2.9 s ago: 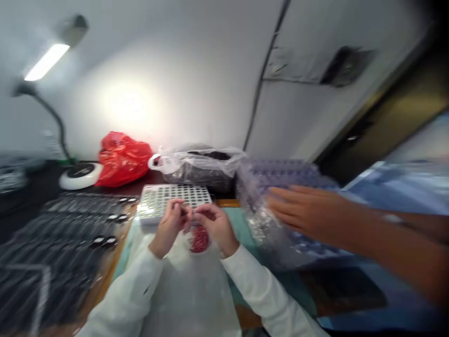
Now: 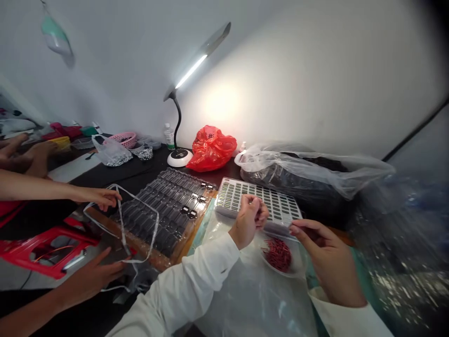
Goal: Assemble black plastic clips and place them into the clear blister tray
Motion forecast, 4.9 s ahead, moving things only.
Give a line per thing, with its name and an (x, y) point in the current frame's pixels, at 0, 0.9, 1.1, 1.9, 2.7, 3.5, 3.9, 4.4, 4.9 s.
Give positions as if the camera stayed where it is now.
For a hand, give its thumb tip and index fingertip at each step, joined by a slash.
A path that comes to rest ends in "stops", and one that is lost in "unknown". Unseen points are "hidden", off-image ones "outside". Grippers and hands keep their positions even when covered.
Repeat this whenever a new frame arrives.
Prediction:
black plastic clip: hidden (225, 194) (175, 186) outside (376, 279) (303, 189) (262, 193) (295, 210) (278, 204)
small red wire piece: (289, 227) (289, 227) hidden hidden hidden (305, 247) (306, 237) (328, 229) (315, 230)
left hand: (260, 197)/(258, 203) (223, 186)/(228, 193) (168, 184)/(177, 185) outside (279, 315)/outside (291, 166)/(313, 189) (260, 178)/(269, 192) (290, 202)/(303, 208) (274, 194)/(283, 197)
right hand: (291, 226)/(293, 224) (293, 228)/(293, 219) (286, 229)/(262, 210) outside unknown

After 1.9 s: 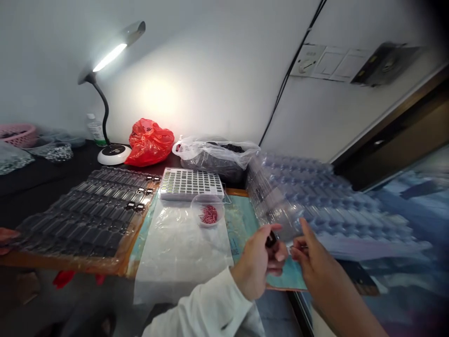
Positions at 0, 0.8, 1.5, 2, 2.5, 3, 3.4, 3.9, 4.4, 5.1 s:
black plastic clip: (272, 240) (239, 200) (205, 159) (188, 171) (209, 178) (202, 178) (207, 180) (210, 182) stops
small red wire piece: hidden hidden (217, 201) (218, 195) (231, 188) (225, 191) (222, 194) (217, 180) (209, 181) hidden
left hand: (272, 223)/(281, 231) (201, 244)/(213, 261) (196, 145)/(210, 158) (185, 159)/(194, 169) (205, 173)/(215, 176) (199, 171)/(206, 173) (204, 176)/(210, 176) (205, 176)/(213, 177) (203, 176)/(210, 180) (203, 175)/(208, 184)

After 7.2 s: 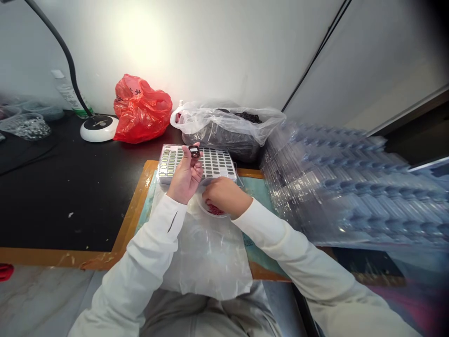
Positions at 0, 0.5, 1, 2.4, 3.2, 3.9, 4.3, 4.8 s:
black plastic clip: (194, 152) (195, 153) (196, 155) (207, 159) stops
left hand: (185, 146)/(198, 144) (184, 145)/(198, 145) (187, 144)/(200, 147) (197, 150)/(211, 158) (201, 151)/(210, 161) stops
right hand: (209, 198)/(211, 202) (205, 198)/(205, 199) (214, 198)/(210, 197) (216, 157)/(209, 158) (216, 158)/(210, 160) (215, 159)/(209, 163) (213, 157)/(209, 156) (214, 159)/(208, 155)

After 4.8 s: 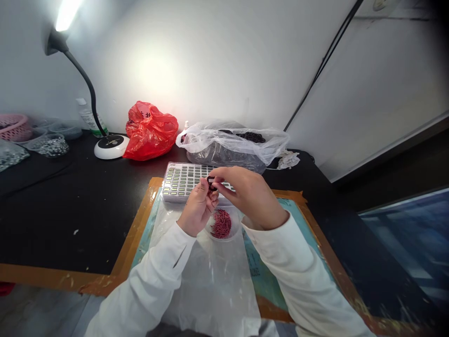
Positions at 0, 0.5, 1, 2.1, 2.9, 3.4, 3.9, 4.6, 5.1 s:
small red wire piece: hidden (211, 178) (215, 179) (218, 180) (216, 182) (221, 180) (223, 181) hidden hidden
left hand: (204, 177)/(214, 183) (203, 176)/(214, 183) (204, 175)/(215, 182) (208, 177)/(215, 181) (205, 175)/(215, 181) (206, 177)/(217, 176) stops
right hand: (216, 182)/(210, 178) (220, 177)/(215, 179) (219, 180)/(216, 182) (223, 182)/(226, 186) (222, 182)/(218, 184) (227, 179)/(226, 181) (227, 178)/(230, 183) (225, 180)/(228, 188) (224, 179)/(225, 186)

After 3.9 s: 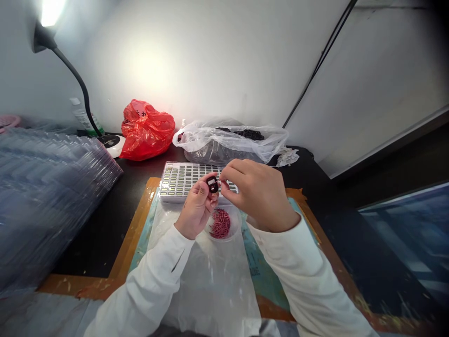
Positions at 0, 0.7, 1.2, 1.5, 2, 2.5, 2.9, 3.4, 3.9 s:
black plastic clip: (213, 184) (213, 185) (213, 185) (212, 182) (210, 183) (225, 193) (227, 195) stops
left hand: (204, 179)/(216, 174) (206, 180)/(216, 174) (206, 180)/(214, 173) (204, 178)/(213, 173) (205, 177)/(213, 175) (221, 190)/(227, 181) (224, 190)/(228, 182) (224, 191)/(230, 183) (224, 192)/(231, 188)
right hand: (225, 177)/(228, 183) (223, 180)/(225, 187) (222, 178)/(222, 186) (223, 174)/(220, 178) (218, 176)/(213, 173) (229, 187)/(227, 183) (230, 189)/(228, 185) (234, 191)/(231, 183) (228, 195)/(229, 187)

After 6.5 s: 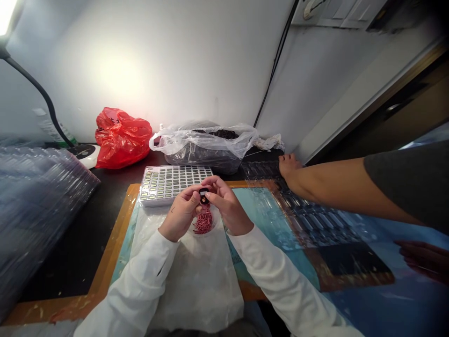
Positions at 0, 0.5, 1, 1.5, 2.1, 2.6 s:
black plastic clip: (204, 196) (200, 193) (203, 194) (240, 219) (287, 237) (285, 238)
left hand: (199, 191)/(207, 187) (193, 187)/(205, 185) (198, 188)/(206, 184) (152, 175)/(167, 177) (161, 179)/(173, 184) (164, 177)/(168, 183)
right hand: (205, 194)/(203, 185) (199, 203)/(197, 181) (200, 202)/(200, 186) (237, 227)/(236, 211) (290, 245)/(284, 231) (295, 243)/(288, 229)

